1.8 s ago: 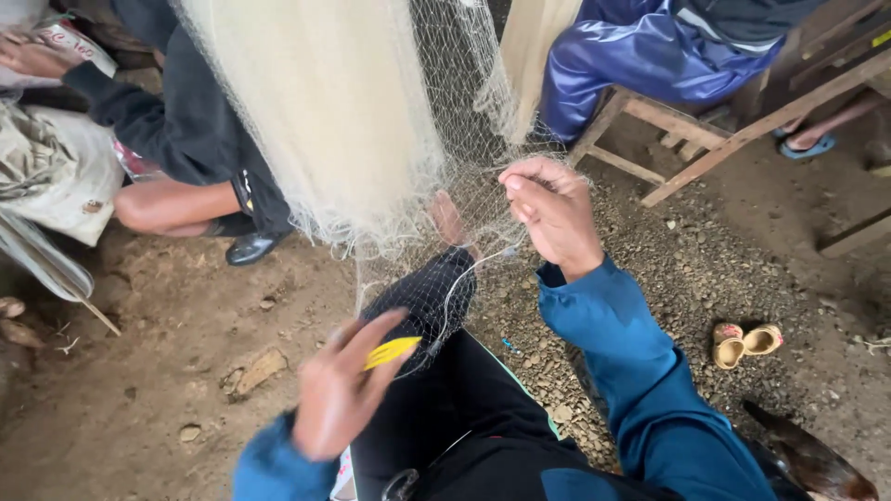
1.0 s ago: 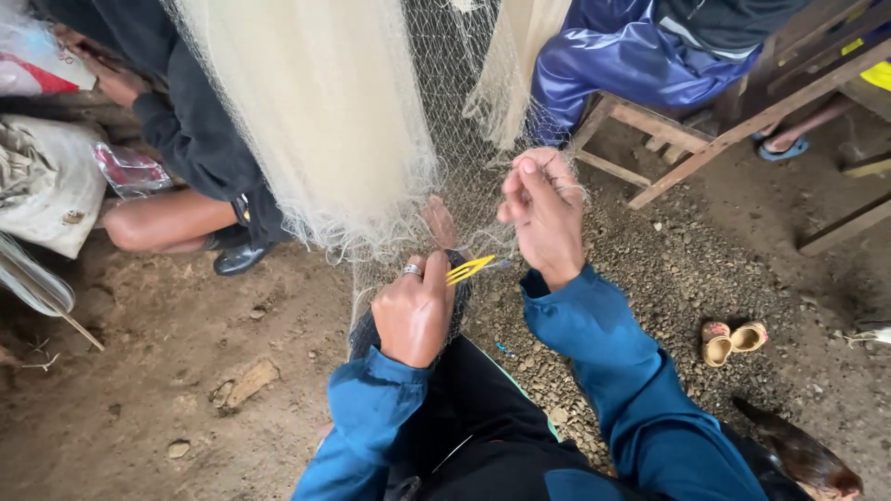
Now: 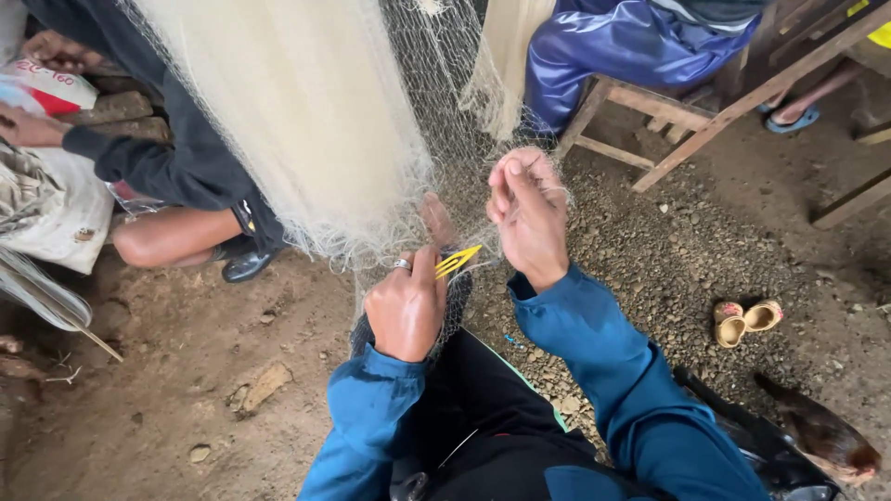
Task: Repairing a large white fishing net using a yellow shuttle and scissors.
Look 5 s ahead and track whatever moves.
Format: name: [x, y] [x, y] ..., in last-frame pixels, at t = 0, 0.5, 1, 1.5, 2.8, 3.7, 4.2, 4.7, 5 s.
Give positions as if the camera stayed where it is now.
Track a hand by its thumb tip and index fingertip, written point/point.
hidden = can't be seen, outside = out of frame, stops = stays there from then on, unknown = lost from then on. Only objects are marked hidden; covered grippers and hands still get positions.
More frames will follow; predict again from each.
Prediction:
yellow netting shuttle: [443, 267] [446, 274] [424, 262] [439, 207] [429, 204] [440, 203] [448, 206] [446, 216] [462, 214]
left hand: [434, 263]/[433, 257] [438, 269]/[438, 260] [459, 280]/[429, 246] [417, 216]/[426, 210] [418, 212]/[421, 200] [433, 212]/[434, 201] [444, 215]/[445, 199] [436, 226]/[440, 209] [448, 225]/[458, 204]
right hand: [510, 161]/[505, 168] [504, 161]/[492, 160] [512, 165]/[498, 173] [499, 174]/[483, 182] [518, 163]/[505, 172] [515, 167]/[497, 171] [519, 175]/[499, 181] [520, 181]/[501, 188] [505, 193]/[488, 201]

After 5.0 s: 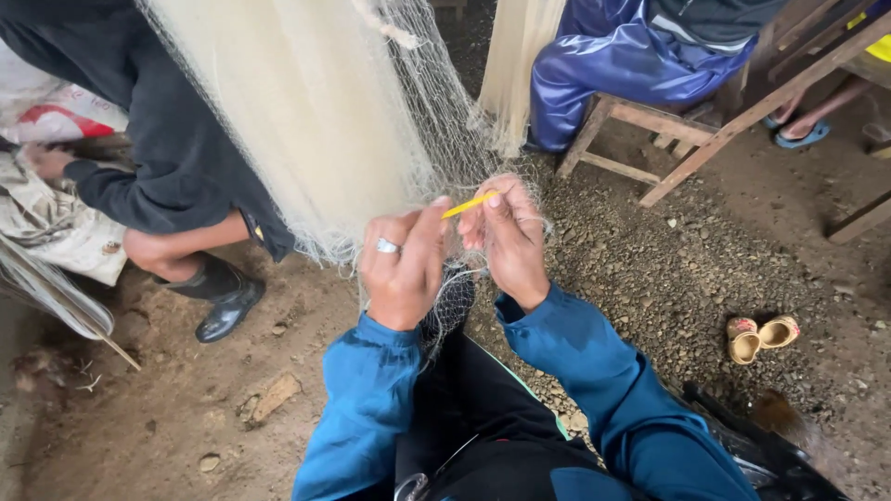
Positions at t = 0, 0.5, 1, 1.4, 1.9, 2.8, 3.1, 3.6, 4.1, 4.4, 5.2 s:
yellow netting shuttle: [452, 212] [571, 306] [575, 307] [584, 307] [585, 314] [568, 324] [562, 318] [573, 329] [586, 363] [585, 368] [582, 371]
large white fishing net: [344, 142] [340, 153] [337, 159] [340, 156] [343, 159] [342, 168] stops
left hand: [440, 222]/[448, 202] [591, 305]/[598, 311] [602, 311]/[608, 314] [616, 311]/[612, 311] [617, 316]/[612, 314] [583, 315]/[594, 323] [577, 310]/[587, 319] [594, 328]/[597, 335] [605, 364]/[607, 369] [603, 371]/[608, 373] [604, 376]/[604, 376]
right hand: [494, 194]/[478, 202] [488, 189]/[477, 198] [490, 203]/[475, 200] [502, 189]/[495, 189] [503, 200]/[500, 171] [481, 207]/[479, 161] [471, 212]/[472, 161] [484, 201]/[487, 152] [478, 204]/[481, 156] stops

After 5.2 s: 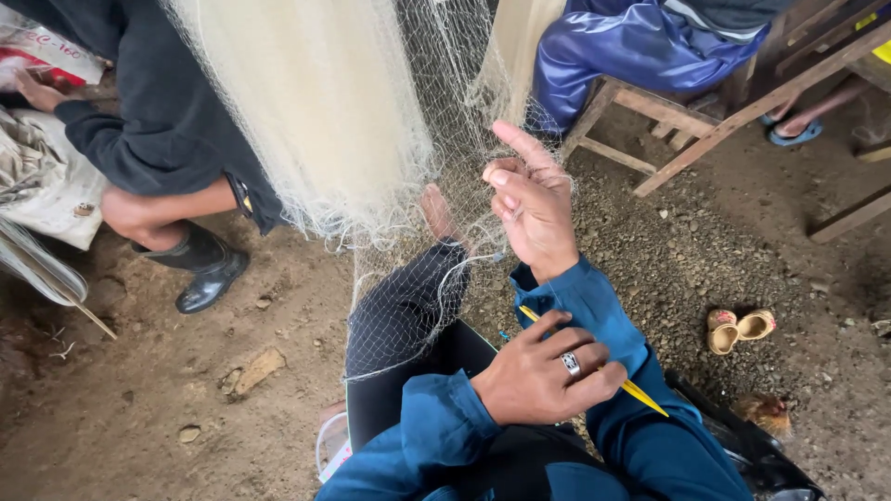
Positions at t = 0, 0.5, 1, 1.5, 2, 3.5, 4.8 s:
yellow netting shuttle: [594, 360] [473, 235] [428, 200] [458, 183] [467, 203] [472, 273] [451, 211]
large white fishing net: [351, 132] [355, 128] [356, 121] [357, 115] [360, 123] [354, 122] [345, 124]
left hand: [618, 366]/[618, 366] [469, 249]/[478, 237] [434, 198]/[460, 182] [465, 188]/[495, 170] [482, 191]/[512, 178] [535, 334]/[549, 323] [463, 204]/[469, 192]
right hand: [492, 177]/[499, 125] [502, 182]/[502, 120] [505, 189]/[507, 116] [496, 191]/[506, 115] [489, 175]/[496, 110] [471, 204]/[460, 127] [513, 192]/[489, 125]

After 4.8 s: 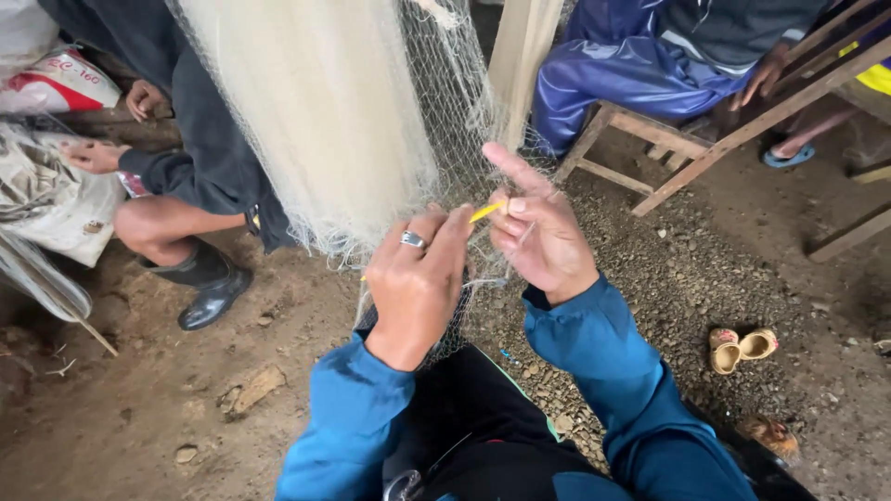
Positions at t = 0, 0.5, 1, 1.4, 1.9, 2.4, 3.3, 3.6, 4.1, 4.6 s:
yellow netting shuttle: [452, 227] [455, 218] [454, 226] [453, 225] [457, 226] [478, 217] [413, 215] [425, 230] [506, 373] [546, 412]
large white fishing net: [354, 146] [349, 141] [350, 132] [350, 131] [354, 125] [358, 129] [352, 129] [352, 132] [358, 133] [353, 138]
left hand: [463, 221]/[469, 209] [456, 221]/[467, 202] [458, 229]/[460, 209] [454, 228]/[459, 206] [457, 228]/[461, 207] [476, 214]/[494, 192] [445, 213]/[466, 211] [474, 229]/[477, 238] [562, 388]/[570, 411] [574, 441]/[591, 431]
right hand: [511, 210]/[488, 147] [507, 208]/[477, 151] [496, 212]/[468, 157] [493, 213]/[469, 159] [492, 212]/[468, 157] [478, 224]/[488, 149] [510, 203]/[470, 162] [507, 209]/[472, 165] [487, 228]/[467, 168] [483, 239]/[468, 173]

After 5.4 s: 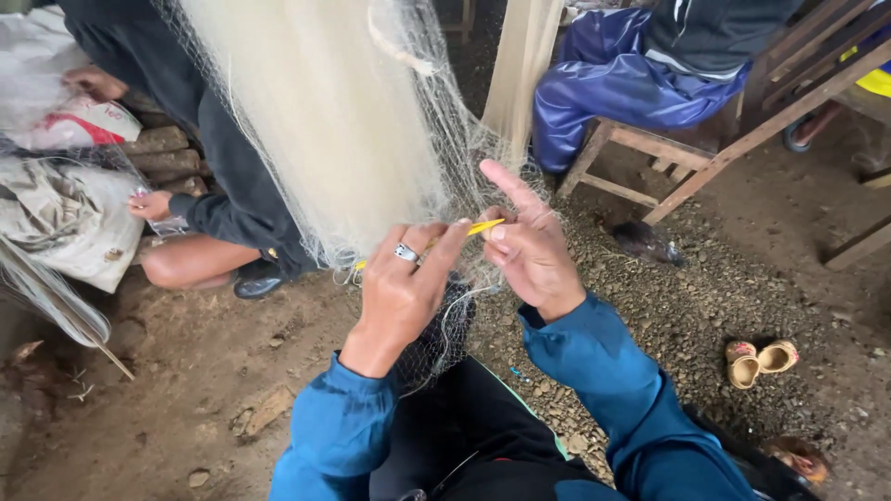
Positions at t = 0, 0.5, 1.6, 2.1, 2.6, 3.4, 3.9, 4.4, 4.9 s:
yellow netting shuttle: [434, 242] [471, 247] [396, 227] [401, 204] [417, 224] [410, 211] [434, 260] [429, 237] [397, 212]
left hand: [445, 240]/[469, 226] [462, 245]/[485, 236] [430, 225]/[455, 213] [431, 200]/[456, 205] [458, 221]/[461, 234] [451, 203]/[456, 218] [472, 256]/[488, 263] [475, 239]/[476, 244] [453, 208]/[461, 217]
right hand: [489, 235]/[491, 164] [466, 232]/[481, 157] [486, 222]/[473, 158] [483, 219]/[474, 157] [490, 219]/[479, 155] [481, 222]/[471, 155] [486, 222]/[471, 160] stops

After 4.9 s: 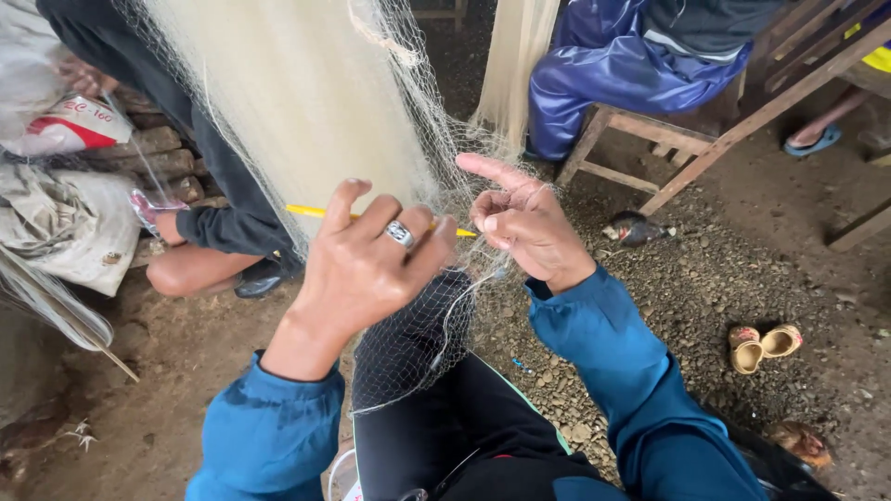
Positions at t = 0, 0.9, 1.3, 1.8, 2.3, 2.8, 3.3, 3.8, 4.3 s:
yellow netting shuttle: [381, 221] [483, 313] [524, 418] [528, 420] [533, 429] [484, 326] [432, 158] [487, 223] [459, 451]
large white fishing net: [341, 146] [340, 155] [341, 162] [343, 161] [344, 162] [357, 149] [356, 141] [365, 137] [352, 148]
left hand: [440, 215]/[448, 225] [533, 368]/[535, 367] [577, 438]/[581, 440] [564, 440]/[574, 437] [546, 443]/[565, 436] [470, 334]/[497, 321] [466, 169]/[477, 178] [515, 225]/[540, 234] [466, 433]/[491, 438]
right hand: [480, 223]/[462, 157] [472, 236]/[452, 172] [470, 253]/[444, 189] [468, 260]/[455, 187] [489, 228]/[481, 190] [527, 186]/[524, 186] [537, 189]/[529, 188] [511, 207]/[508, 208] [505, 202]/[499, 200]

